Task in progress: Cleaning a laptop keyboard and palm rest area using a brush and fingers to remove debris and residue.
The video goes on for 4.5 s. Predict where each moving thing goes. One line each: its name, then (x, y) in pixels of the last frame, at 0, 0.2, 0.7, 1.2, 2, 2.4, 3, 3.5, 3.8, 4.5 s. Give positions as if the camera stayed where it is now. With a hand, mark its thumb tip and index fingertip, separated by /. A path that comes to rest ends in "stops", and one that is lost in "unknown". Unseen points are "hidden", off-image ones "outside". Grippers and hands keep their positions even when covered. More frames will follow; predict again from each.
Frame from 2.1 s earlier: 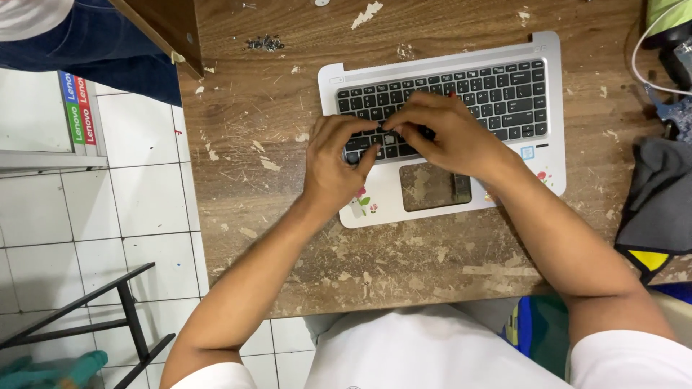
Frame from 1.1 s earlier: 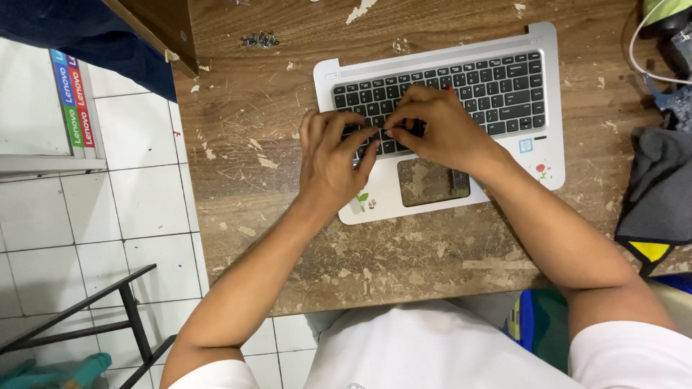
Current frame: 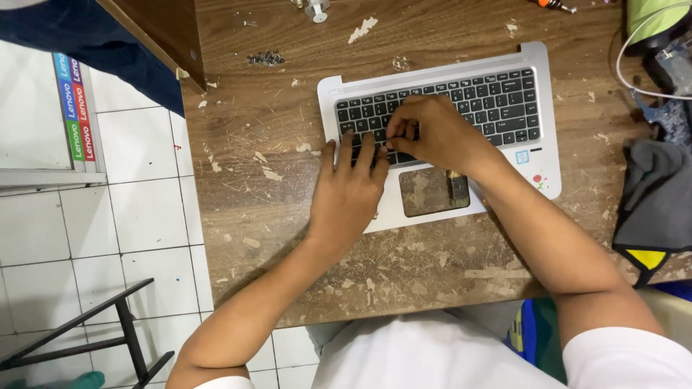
left hand: (373, 172)/(379, 158) (375, 182)/(380, 162) (377, 160)/(374, 147) (380, 155)/(374, 142) (374, 154)/(371, 149) (374, 153)/(368, 150) (374, 153)/(370, 151) (376, 155)/(375, 148) (374, 151)/(372, 147) (379, 153)/(370, 142)
right hand: (392, 144)/(390, 138) (392, 146)/(391, 140) (392, 142)/(390, 137) (388, 145)/(390, 142) (383, 156)/(384, 144) (385, 153)/(386, 143) (389, 149)/(392, 144) (392, 147)/(391, 148) (387, 148)/(390, 148) (383, 158)/(390, 147)

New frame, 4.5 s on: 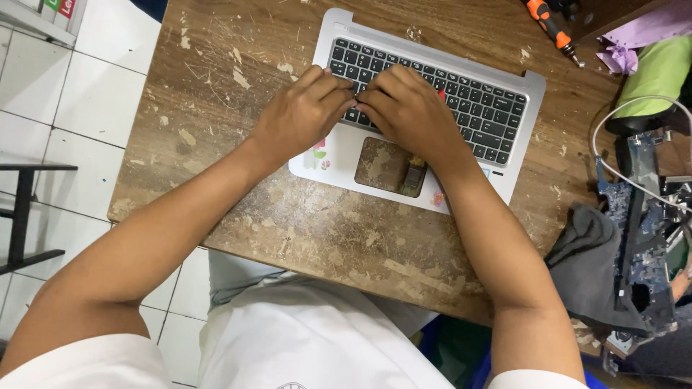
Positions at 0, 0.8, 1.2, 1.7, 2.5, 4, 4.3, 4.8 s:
wooden paintbrush with red handle tip: (416, 164) (416, 164) (416, 164) (416, 164) (416, 164) (350, 62) (333, 62) (343, 48)
small keycap with white underside: hidden hidden hidden (366, 89) (359, 119) (326, 128) stops
left hand: (353, 105)/(349, 91) (340, 93)/(342, 88) (342, 96)/(343, 89) (344, 114)/(353, 99) (362, 126)/(364, 111) (328, 145)/(327, 125) stops
right hand: (354, 108)/(366, 100) (356, 100)/(365, 107) (356, 98)/(366, 109) (373, 85)/(368, 85) (367, 117)/(383, 87) (355, 83)/(363, 66) (339, 83)/(340, 61) (352, 67)/(361, 54)

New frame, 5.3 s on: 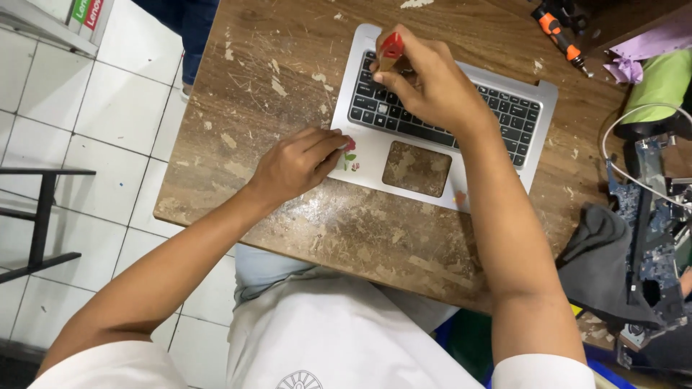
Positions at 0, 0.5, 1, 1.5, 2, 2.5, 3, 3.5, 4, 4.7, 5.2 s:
wooden paintbrush with red handle tip: (385, 59) (373, 34) (370, 76) (396, 76) (380, 78) (425, 93) (400, 102) (384, 95) (413, 78) (413, 82) (401, 70)
small keycap with white underside: (344, 144) (343, 129) (342, 113) (341, 97) outside (406, 42) (405, 41) (405, 50) stops
left hand: (344, 155)/(348, 142) (341, 154)/(345, 143) (341, 153)/(345, 142) (341, 109)/(339, 92) (401, 10)/outside (401, 56)/(406, 37) (400, 52)/(407, 33) (399, 59)/(406, 44) (400, 63)/(405, 44) stops
right hand: (373, 75)/(379, 63) (369, 39)/(367, 38) (357, 97)/(357, 87) (383, 98)/(382, 86) (372, 98)/(366, 89) (418, 115)/(414, 107) (391, 123)/(388, 110) (373, 121)/(371, 107) (395, 93)/(409, 92) (398, 93)/(404, 92) (386, 84)/(396, 95)

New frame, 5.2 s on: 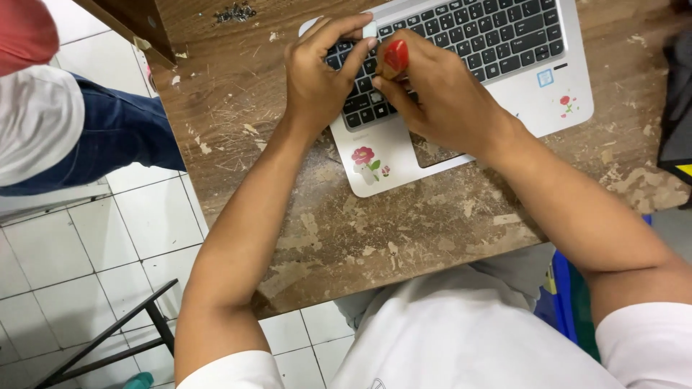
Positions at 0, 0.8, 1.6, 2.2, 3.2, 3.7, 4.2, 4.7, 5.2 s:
wooden paintbrush with red handle tip: (387, 66) (392, 66) (389, 71) (385, 68) (456, 47) (526, 59) (492, 94) (488, 103) (478, 113)
small keycap with white underside: (370, 29) (367, 32) (367, 31) (370, 33) (374, 40) (442, 101) (453, 130) stops
left hand: (374, 45)/(369, 18) (372, 44)/(369, 23) (374, 43)/(369, 21) (374, 46)/(371, 24) (379, 51)/(377, 26) (445, 112)/(445, 96) (457, 141)/(453, 130) (454, 140)/(446, 138) (452, 139)/(451, 133)
right hand: (373, 80)/(392, 86) (379, 76)/(390, 81) (378, 81)/(383, 84) (371, 83)/(375, 84) (424, 58)/(431, 48) (480, 74)/(508, 57) (459, 121)/(470, 103) (459, 129)/(465, 125) (460, 127)/(473, 119)

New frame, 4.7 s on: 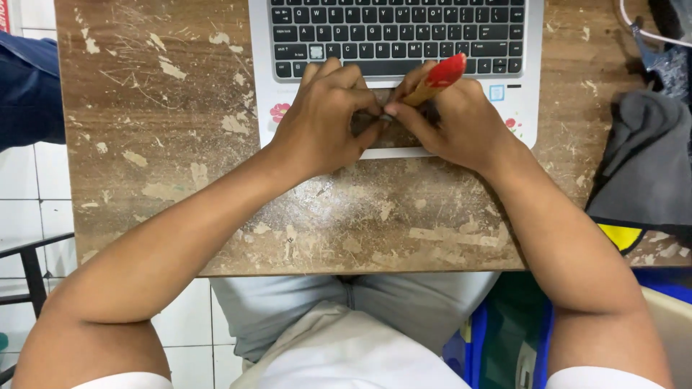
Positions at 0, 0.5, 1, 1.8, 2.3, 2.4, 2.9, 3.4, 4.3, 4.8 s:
wooden paintbrush with red handle tip: (425, 90) (412, 97) (431, 85) (428, 90) (428, 93) (427, 89) (454, 101) (433, 103) (438, 106) (440, 104)
right hand: (389, 111)/(397, 109) (391, 108)/(406, 103) (391, 109)/(401, 102) (392, 118)/(405, 108) (391, 121)/(405, 113) (393, 103)/(409, 96) (407, 124)/(416, 110) (396, 127)/(399, 117) (397, 118)/(404, 110) (398, 117)/(403, 114)

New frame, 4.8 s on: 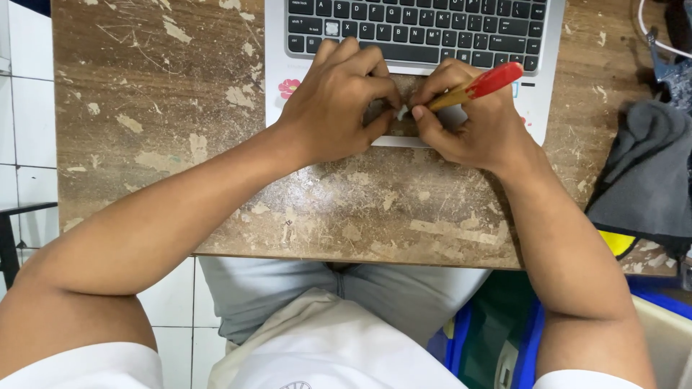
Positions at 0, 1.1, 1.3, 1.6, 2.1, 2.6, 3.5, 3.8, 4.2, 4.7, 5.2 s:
wooden paintbrush with red handle tip: (458, 95) (454, 87) (470, 83) (476, 73) (460, 85) (448, 88) (458, 73) (446, 81) (463, 80) (447, 91) (463, 79)
left hand: (395, 114)/(392, 110) (383, 124)/(382, 121) (384, 125)/(385, 119) (384, 122)/(385, 120) (397, 123)/(392, 114) (398, 125)/(381, 110) (400, 119)/(391, 116) (391, 123)/(383, 118) (391, 126)/(389, 116) stops
right hand: (413, 106)/(420, 103) (412, 106)/(417, 109) (418, 104)/(420, 98) (415, 98)/(431, 104) (409, 105)/(423, 107) (398, 110)/(410, 107) (412, 89)/(421, 84) (409, 95)/(417, 94) (412, 92)/(421, 90) (408, 97)/(412, 94) (418, 85)/(423, 88)

